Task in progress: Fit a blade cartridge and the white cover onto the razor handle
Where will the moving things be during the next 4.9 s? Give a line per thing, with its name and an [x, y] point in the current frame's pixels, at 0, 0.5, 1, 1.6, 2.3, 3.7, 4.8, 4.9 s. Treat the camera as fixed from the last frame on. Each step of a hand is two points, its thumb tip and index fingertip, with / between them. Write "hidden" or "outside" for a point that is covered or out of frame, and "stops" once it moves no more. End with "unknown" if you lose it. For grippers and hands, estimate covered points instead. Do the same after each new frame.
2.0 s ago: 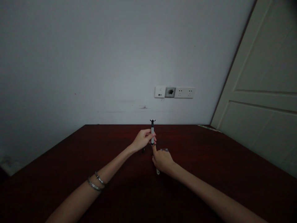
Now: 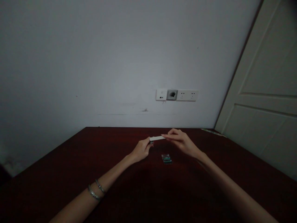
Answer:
white toothbrush: [164, 138] [165, 137] [169, 135] [163, 137] [168, 136] [165, 137] [170, 134] [167, 134]

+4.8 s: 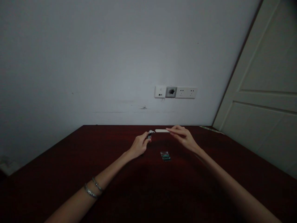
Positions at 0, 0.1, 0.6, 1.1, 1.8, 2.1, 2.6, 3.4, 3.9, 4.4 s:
gray and black razor handle: [149, 135] [151, 137] [150, 138] [152, 138] [152, 138] [153, 142] [152, 141] [153, 143] [151, 140] [150, 137]
left hand: [150, 139]/[151, 140] [150, 140]/[152, 141] [153, 140]/[153, 139] [156, 140]/[154, 139] [154, 141]/[153, 141] [155, 143]/[154, 143] [156, 142]/[154, 142] [156, 142]/[154, 143] [155, 141]/[153, 142] [153, 139]/[152, 140]

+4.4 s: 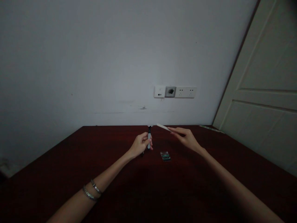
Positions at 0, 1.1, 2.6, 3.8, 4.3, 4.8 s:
gray and black razor handle: [149, 137] [151, 137] [153, 138] [155, 141] [154, 138] [151, 138]
white toothbrush: [169, 130] [160, 155] [164, 150] [163, 146] [161, 147] [170, 122]
left hand: [153, 140]/[152, 140] [156, 140]/[154, 140] [157, 141]/[156, 141] [158, 144]/[157, 143] [158, 142]/[157, 141] [155, 138]/[153, 140]
right hand: [172, 132]/[167, 127] [160, 151]/[159, 159] [162, 148]/[161, 155] [161, 146]/[159, 153] [159, 147]/[158, 154] [170, 125]/[168, 127]

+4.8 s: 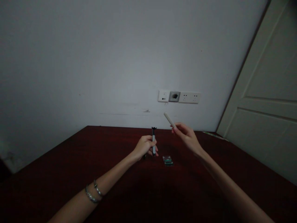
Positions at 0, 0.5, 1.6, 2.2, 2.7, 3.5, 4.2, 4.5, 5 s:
white toothbrush: [174, 126] [168, 134] [167, 136] [170, 135] [171, 135] [166, 140] [173, 144] [172, 144] [175, 142]
left hand: [158, 142]/[156, 143] [159, 148]/[158, 148] [156, 148]/[156, 147] [157, 149]/[156, 147] [155, 146]/[154, 145] [150, 141]/[154, 140] stops
right hand: [173, 129]/[172, 131] [168, 135]/[166, 137] [168, 136]/[166, 137] [168, 136]/[166, 137] [170, 135]/[168, 137] [167, 140]/[166, 144] [173, 146]/[174, 150] [172, 147]/[173, 151] [174, 144]/[175, 149]

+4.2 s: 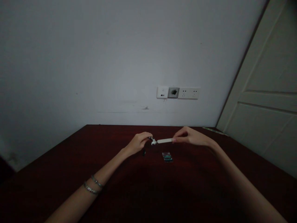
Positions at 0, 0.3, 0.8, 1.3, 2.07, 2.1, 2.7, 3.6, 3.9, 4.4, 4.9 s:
white toothbrush: [172, 140] [171, 141] [174, 138] [169, 140] [176, 137] [177, 136] [164, 132] [163, 145] [162, 146] [164, 128] [168, 127]
left hand: [148, 139]/[153, 138] [148, 139]/[154, 138] [148, 139]/[154, 138] [148, 139]/[153, 138] [149, 137]/[153, 136] [149, 138]/[153, 137] [156, 139]/[152, 138] [157, 141]/[155, 139] [156, 138]/[154, 136] stops
right hand: [172, 142]/[174, 147] [171, 143]/[173, 147] [174, 141]/[175, 145] [172, 141]/[173, 145] [177, 138]/[178, 142] [177, 137]/[178, 141] [163, 132]/[162, 137] [163, 137]/[162, 142] [162, 140]/[161, 145] [165, 128]/[165, 132] [170, 128]/[169, 132]

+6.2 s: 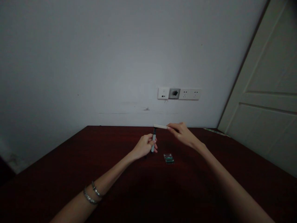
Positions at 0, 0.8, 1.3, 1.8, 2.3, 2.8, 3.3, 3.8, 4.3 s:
white toothbrush: [168, 128] [166, 147] [164, 152] [175, 139] [175, 148] [177, 146] [172, 147] [171, 144] [166, 147]
left hand: [156, 140]/[156, 141] [158, 142]/[158, 138] [158, 144]/[160, 140] [150, 139]/[156, 137] [150, 141]/[157, 140] [149, 141]/[156, 140] stops
right hand: [169, 128]/[168, 132] [164, 141]/[162, 145] [163, 148]/[161, 154] [175, 139]/[176, 146] [174, 150]/[176, 156] [175, 148]/[176, 154] [171, 148]/[173, 155] [172, 146]/[173, 151] [169, 147]/[169, 151]

